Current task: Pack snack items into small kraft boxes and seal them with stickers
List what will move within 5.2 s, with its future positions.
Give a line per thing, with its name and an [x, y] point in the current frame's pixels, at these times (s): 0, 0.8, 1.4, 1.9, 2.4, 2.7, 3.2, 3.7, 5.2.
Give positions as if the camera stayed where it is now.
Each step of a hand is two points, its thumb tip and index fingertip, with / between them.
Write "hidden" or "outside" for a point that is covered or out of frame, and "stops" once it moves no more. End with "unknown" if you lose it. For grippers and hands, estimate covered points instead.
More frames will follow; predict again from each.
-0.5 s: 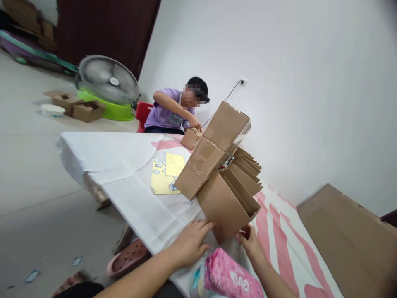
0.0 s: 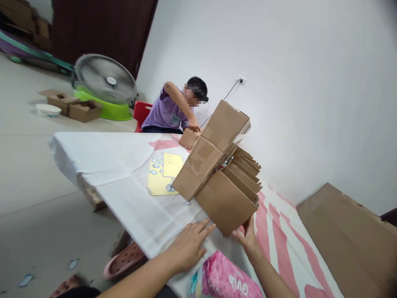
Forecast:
open empty kraft box: [230, 200] [234, 194] [238, 191] stops
pink wet wipes pack: [226, 278] [226, 278] [230, 281] [223, 213] [223, 212] [223, 214] [228, 216] stops
taped kraft box: [189, 139] [189, 139] [189, 139] [189, 139] [189, 139] [189, 139] [189, 139] [146, 197] outside
green utility knife: hidden hidden outside outside outside outside hidden hidden [306, 289]
left hand: [201, 252]/[216, 226] [203, 250]/[211, 233] [207, 233]/[208, 224] [206, 229]/[205, 216] [205, 250]/[211, 244] [209, 258]/[213, 257] outside outside [227, 284]/[231, 239]

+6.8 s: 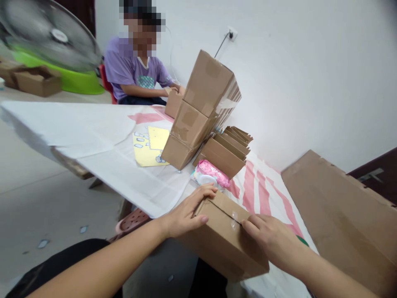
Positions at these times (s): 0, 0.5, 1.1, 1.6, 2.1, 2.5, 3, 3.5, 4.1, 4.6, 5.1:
taped kraft box: [225, 234] [226, 235] [225, 233] [225, 234] [226, 233] [225, 234] [226, 233] [226, 234] [230, 230] [234, 230] [238, 233]
left hand: [209, 221]/[216, 200] [209, 218]/[217, 198] [209, 219]/[217, 197] [209, 218]/[217, 198] [209, 218]/[217, 200] [210, 219]/[218, 200] [211, 218]/[218, 200] [210, 218]/[218, 200] [209, 216]/[218, 198] [211, 214]/[219, 198] [210, 217]/[215, 189]
right hand: [254, 231]/[247, 232] [262, 237]/[255, 238] [244, 231]/[228, 222] [242, 224]/[231, 219] [240, 222]/[230, 219] [240, 220]/[233, 225] [236, 222]/[229, 225] [239, 224]/[231, 225] [279, 235]/[275, 235] [281, 291]/[274, 279] [282, 276]/[276, 263]

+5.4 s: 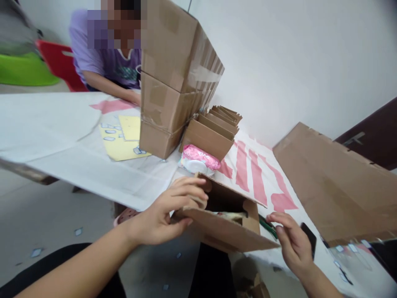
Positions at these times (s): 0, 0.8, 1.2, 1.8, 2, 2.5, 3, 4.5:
taped kraft box: [225, 215] [231, 227] [232, 216] [230, 216] [229, 215] [227, 211] [213, 190] [207, 185]
white snack packet: [228, 216] [228, 216] [228, 216] [235, 208] [235, 208] [234, 203] [220, 181] [224, 125]
left hand: [192, 219]/[202, 216] [201, 250]/[215, 236] [207, 229]/[205, 208] [206, 223]/[202, 216] [205, 222]/[202, 214] [202, 213]/[200, 204] [192, 187]/[190, 178] [212, 124]/[210, 121]
right hand: [278, 229]/[270, 219] [272, 240]/[281, 251] [255, 228]/[243, 208] [253, 209]/[252, 214] [253, 210]/[250, 214] [249, 204]/[248, 209] [235, 182]/[234, 188] [240, 120]/[242, 118]

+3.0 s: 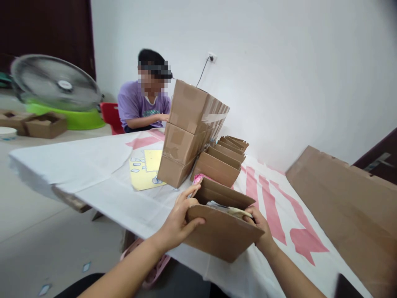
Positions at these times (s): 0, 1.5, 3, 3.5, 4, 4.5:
taped kraft box: [222, 221] [216, 215] [210, 200] [208, 199] stops
white snack packet: [228, 211] [231, 156] [217, 238] stops
left hand: [202, 217]/[200, 208] [220, 155]/[218, 153] [188, 215]/[184, 192] [188, 215]/[183, 191] [189, 212]/[184, 195] [189, 212]/[183, 195]
right hand: [244, 213]/[244, 219] [245, 151]/[247, 148] [224, 247]/[226, 231] [220, 250]/[223, 233] [221, 252]/[223, 231] [222, 254]/[223, 232]

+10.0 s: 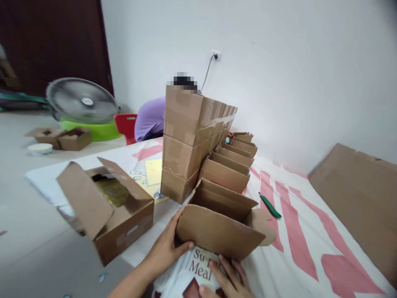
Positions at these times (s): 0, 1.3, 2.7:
taped kraft box: [220, 222] [222, 181] [222, 181]
white snack packet: [195, 275] [209, 216] [209, 211]
kraft box with yellow snack: [109, 205] [109, 205] [100, 218]
left hand: [190, 239]/[182, 207] [186, 234]/[190, 220] [183, 249]/[190, 241]
right hand: [211, 293]/[200, 289] [218, 235]/[215, 212] [105, 262]/[119, 225]

